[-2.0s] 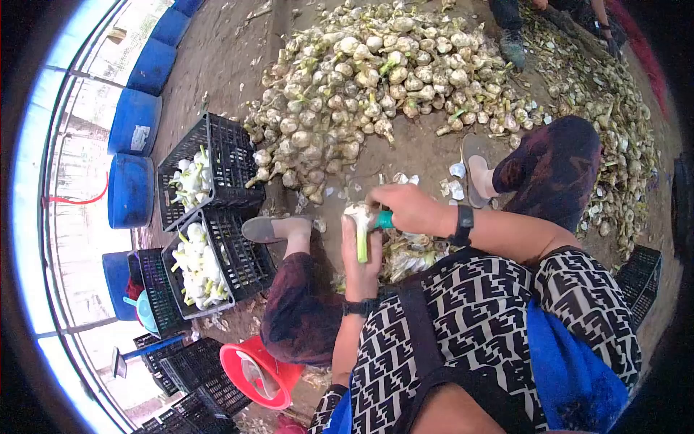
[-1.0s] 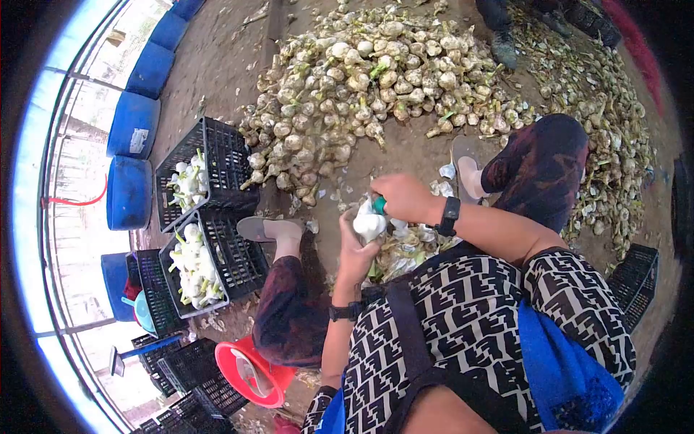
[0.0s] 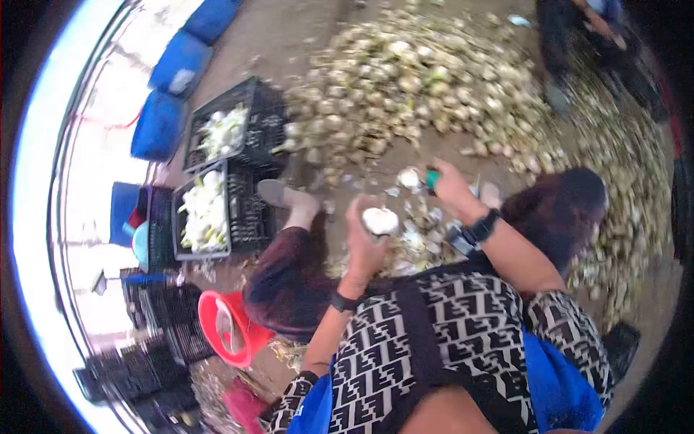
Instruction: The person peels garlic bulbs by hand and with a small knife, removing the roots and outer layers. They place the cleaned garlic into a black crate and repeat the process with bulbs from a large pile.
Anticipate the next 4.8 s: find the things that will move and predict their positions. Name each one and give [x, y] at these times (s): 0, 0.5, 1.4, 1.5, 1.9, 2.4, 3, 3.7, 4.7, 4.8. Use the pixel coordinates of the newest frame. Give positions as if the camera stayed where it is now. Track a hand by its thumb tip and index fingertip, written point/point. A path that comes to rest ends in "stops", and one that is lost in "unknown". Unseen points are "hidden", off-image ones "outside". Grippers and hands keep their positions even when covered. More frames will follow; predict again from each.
small knife with green handle: [432, 178] [410, 212] [411, 155] [407, 151] [408, 179] [411, 199] [408, 197] [427, 165] [412, 181] [410, 191]
garlic bulb with stalk: [380, 221] [304, 213] hidden hidden hidden hidden hidden hidden hidden hidden
garlic bulb with stalk: [411, 131] [411, 131] [407, 129] [404, 133] [368, 181] [382, 197] [376, 200] [379, 199] [390, 217] [375, 208]
left hand: [387, 232]/[357, 196] [310, 213]/[301, 200] [378, 200]/[374, 196] [375, 200]/[371, 195] [382, 195]/[377, 176] [403, 216]/[377, 186] [377, 204]/[377, 188] [384, 217]/[376, 193] [375, 213]/[388, 208] [360, 207]/[379, 203]
right hand: [420, 176]/[417, 169] [401, 210]/[398, 202] [412, 153]/[412, 148] [405, 150]/[410, 151] [392, 179]/[387, 170] [398, 195]/[405, 198] [400, 194]/[395, 178] [422, 160]/[429, 142] [416, 175]/[416, 173] [407, 187]/[410, 184]

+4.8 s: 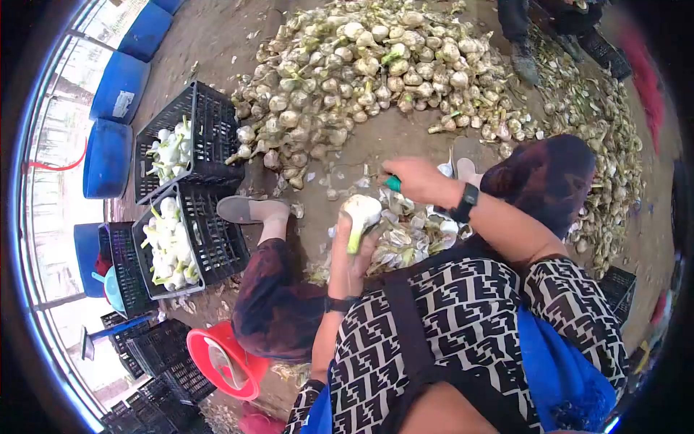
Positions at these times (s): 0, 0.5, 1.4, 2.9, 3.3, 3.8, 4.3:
small knife with green handle: [393, 183] [376, 211] [400, 228] [383, 153] [400, 196] [402, 199] [403, 204]
garlic bulb with stalk: [361, 212] [355, 213] [176, 244] hidden hidden hidden hidden
garlic bulb with stalk: hidden hidden hidden [356, 178] [366, 192] [367, 196] [356, 207]
left hand: [341, 212]/[361, 203] [335, 213]/[352, 203] [168, 258]/[174, 240] [344, 187]/[349, 175] [376, 209]/[348, 184] [373, 217]/[350, 189] [349, 205]/[361, 193]
right hand: [389, 181]/[390, 176] [377, 204]/[374, 197] [398, 230]/[393, 224] [365, 159]/[360, 158] [383, 192]/[382, 187] [385, 201]/[381, 193] [388, 213]/[385, 210]

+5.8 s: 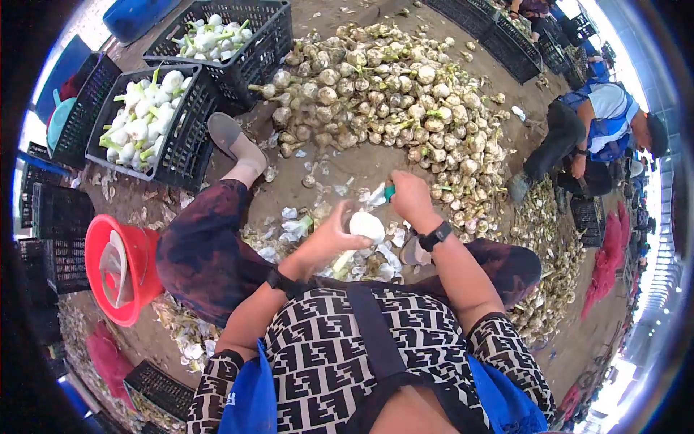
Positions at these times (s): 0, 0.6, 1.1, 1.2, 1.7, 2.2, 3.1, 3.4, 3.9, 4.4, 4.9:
small knife with green handle: [389, 192] [371, 236] [398, 209] [399, 207] [407, 194] [380, 208] [379, 212] [412, 208] [380, 216] [374, 218] [381, 221]
garlic bulb with stalk: [365, 228] [322, 187] hidden hidden hidden hidden hidden hidden hidden hidden hidden
garlic bulb with stalk: hidden [438, 191] [438, 191] [432, 193] [399, 203] [358, 199] [364, 202] [374, 207] [355, 198] [359, 210] [354, 215]
left hand: [369, 238]/[360, 205] [326, 191]/[323, 182] [275, 133]/[284, 129] [325, 178]/[330, 176] [353, 203]/[347, 201] [357, 213]/[348, 187] [349, 192]/[361, 194] [364, 207]/[371, 197] [336, 187]/[354, 189] [360, 213]/[360, 206] [353, 233]/[343, 188]
right hand: [395, 190]/[394, 183] [376, 240]/[372, 233] [403, 213]/[404, 211] [415, 202]/[415, 196] [405, 191]/[405, 186] [372, 200]/[369, 192] [374, 206]/[372, 203] [399, 201]/[393, 200] [381, 220]/[384, 213] [379, 212]/[379, 207] [375, 214]/[373, 209]

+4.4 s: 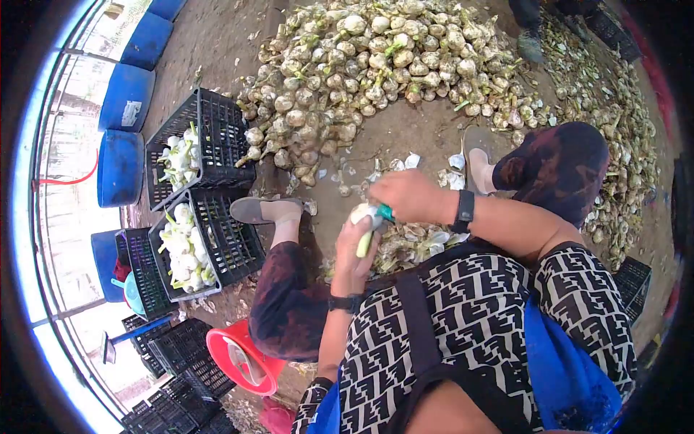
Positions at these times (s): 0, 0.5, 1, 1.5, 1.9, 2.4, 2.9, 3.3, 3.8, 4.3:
small knife with green handle: [384, 213] [401, 203] [393, 184] [388, 201] [437, 118] [438, 102] [404, 203] [390, 205] [395, 194] [412, 145]
garlic bulb with stalk: [364, 217] [371, 217] [368, 215] [276, 217] hidden hidden hidden hidden hidden hidden
garlic bulb with stalk: hidden hidden hidden hidden hidden [438, 87] [359, 203] [364, 209] [366, 207] [381, 220]
left hand: [368, 218]/[371, 206] [385, 230]/[348, 199] [385, 220]/[340, 195] [256, 223]/[271, 207] [321, 198]/[327, 192] [370, 187]/[364, 177] [375, 213]/[349, 188] [386, 221]/[346, 198] [342, 204]/[367, 192] [371, 221]/[375, 200]
right hand: [386, 204]/[382, 200] [391, 202]/[387, 198] [379, 180]/[373, 182] [392, 210]/[387, 205] [440, 119]/[441, 113] [433, 102]/[435, 106] [381, 197]/[376, 190] [376, 203]/[375, 194] [381, 190]/[372, 175] [408, 142]/[411, 129]

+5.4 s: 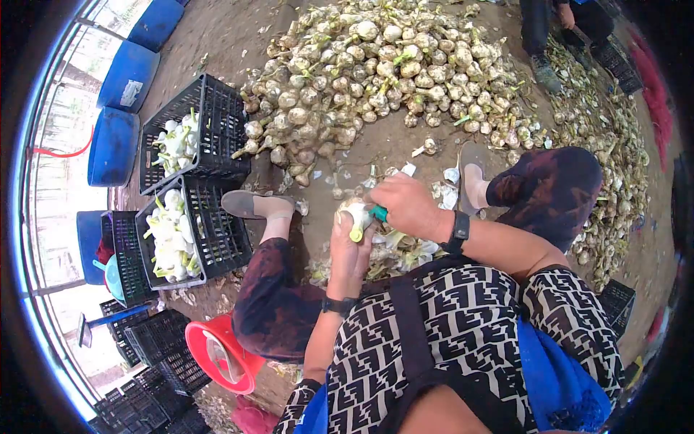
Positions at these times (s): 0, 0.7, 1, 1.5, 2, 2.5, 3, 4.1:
small knife with green handle: [378, 213] [395, 208] [380, 229] [380, 225] [403, 207] [409, 179] [390, 195] [384, 202]
small garlic bulb with stalk: [429, 145] [429, 145] [429, 145] [429, 145] [429, 145] [429, 145] [384, 180] [358, 205]
left hand: [341, 212]/[354, 204] [381, 226]/[353, 204] [378, 231]/[344, 205] [376, 231]/[344, 204] [381, 229]/[341, 196] [220, 223]/[231, 209] [342, 194]/[343, 189] [352, 209]/[351, 195]
right hand: [378, 209]/[376, 201] [393, 206]/[384, 195] [384, 222]/[378, 213] [379, 220]/[380, 213] [406, 200]/[399, 196] [417, 177]/[411, 168] [390, 195]/[393, 185] [372, 194]/[366, 178]

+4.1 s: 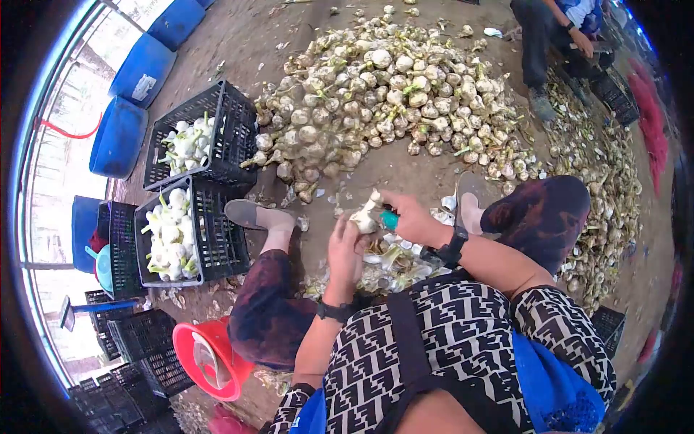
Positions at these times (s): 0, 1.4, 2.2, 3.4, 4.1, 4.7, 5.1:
small knife with green handle: [388, 219] [397, 206] [399, 204] [387, 230] [388, 234] [404, 211] [383, 241]
small garlic bulb with stalk: [365, 219] [372, 218] [377, 225] [367, 226] [365, 229] [374, 232] [366, 230]
left hand: [358, 224]/[358, 211] [360, 226]/[364, 205] [365, 233]/[367, 210] [353, 223]/[365, 216] [343, 221]/[367, 214] [386, 245]/[375, 220] [372, 243]/[356, 217]
right hand: [378, 211]/[374, 196] [395, 202]/[396, 192] [404, 196]/[402, 188] [387, 226]/[384, 215] [388, 230]/[385, 220] [405, 210]/[394, 195] [384, 234]/[377, 224]

